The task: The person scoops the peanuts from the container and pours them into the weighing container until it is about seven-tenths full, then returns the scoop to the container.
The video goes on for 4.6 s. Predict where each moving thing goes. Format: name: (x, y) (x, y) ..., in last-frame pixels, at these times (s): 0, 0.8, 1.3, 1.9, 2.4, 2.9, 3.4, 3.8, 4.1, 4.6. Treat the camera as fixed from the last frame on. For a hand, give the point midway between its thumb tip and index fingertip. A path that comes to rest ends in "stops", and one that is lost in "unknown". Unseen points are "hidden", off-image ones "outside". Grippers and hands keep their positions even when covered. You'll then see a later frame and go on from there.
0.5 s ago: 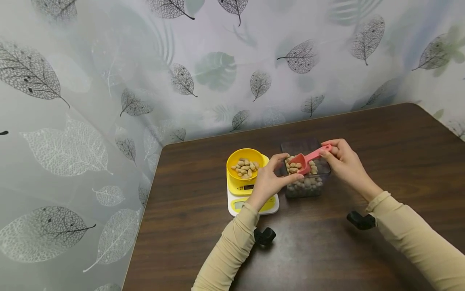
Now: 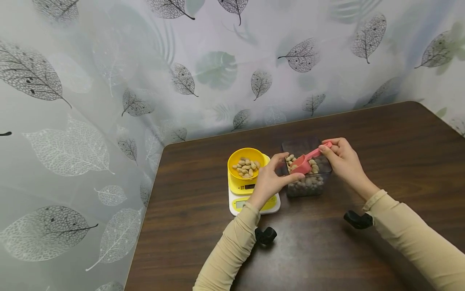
pink plastic scoop: (305, 161) (306, 159) (309, 160) (312, 161) (313, 160) (316, 157) (319, 157) (315, 157) (315, 157) (313, 150)
right hand: (324, 144) (329, 145) (334, 147) (339, 150) (343, 151) (347, 151) (349, 152) (345, 153) (345, 153) (344, 144)

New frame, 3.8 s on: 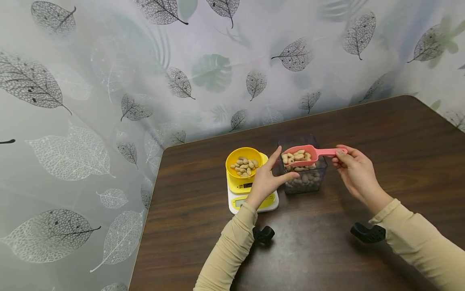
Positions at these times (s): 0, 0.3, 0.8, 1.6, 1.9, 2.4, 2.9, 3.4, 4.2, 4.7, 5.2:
pink plastic scoop: (310, 154) (309, 154) (307, 148) (279, 137) (269, 139) (263, 142) (261, 145) (261, 148) (263, 149) (264, 148) (264, 144)
left hand: (290, 160) (290, 159) (287, 157) (259, 150) (249, 155) (239, 161) (238, 164) (238, 163) (239, 163) (238, 163) (237, 158)
right hand: (338, 149) (338, 149) (337, 141) (308, 127) (297, 127) (288, 130) (285, 131) (281, 132) (279, 130) (281, 129) (285, 124)

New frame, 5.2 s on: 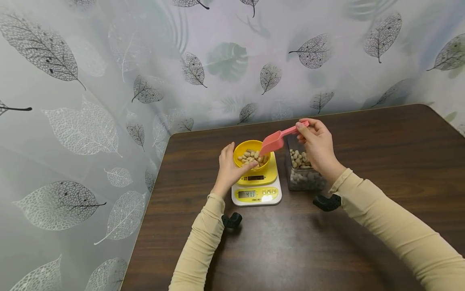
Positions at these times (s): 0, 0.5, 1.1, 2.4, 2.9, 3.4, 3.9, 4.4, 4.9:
pink plastic scoop: (278, 140) (302, 126) (319, 141) (317, 151) (315, 150) (314, 150) (314, 149) (311, 151) (310, 154)
left hand: (246, 151) (270, 138) (299, 148) (301, 153) stops
right hand: (302, 121) (330, 105) (332, 120) (330, 134) (328, 136) (328, 136) (330, 134) (329, 138) (328, 138)

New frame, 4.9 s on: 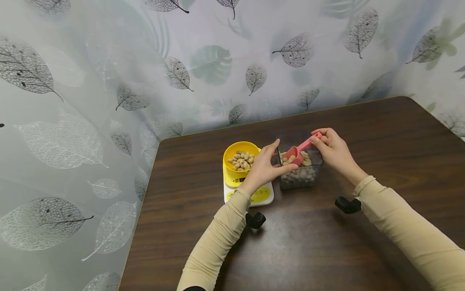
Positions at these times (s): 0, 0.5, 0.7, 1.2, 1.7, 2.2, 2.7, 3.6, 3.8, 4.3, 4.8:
pink plastic scoop: (297, 152) (298, 152) (300, 150) (305, 150) (308, 148) (308, 144) (296, 131) (263, 135) (262, 137) (262, 143) (264, 141)
left hand: (288, 152) (288, 152) (288, 152) (288, 152) (288, 152) (287, 150) (272, 139) (239, 149) unknown
right hand: (314, 135) (319, 133) (323, 134) (332, 137) (337, 138) (338, 133) (326, 119) (288, 121) (287, 124) (284, 127) (282, 125)

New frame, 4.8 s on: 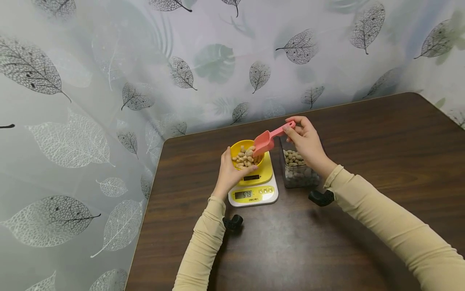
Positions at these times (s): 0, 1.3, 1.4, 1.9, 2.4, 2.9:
pink plastic scoop: (268, 140) (286, 122) (294, 120) (309, 133) (300, 146) (300, 148)
left hand: (244, 155) (251, 139) (256, 137) (289, 146) (292, 151) (291, 151)
right hand: (287, 124) (317, 103) (325, 101) (338, 115) (322, 130) (322, 132)

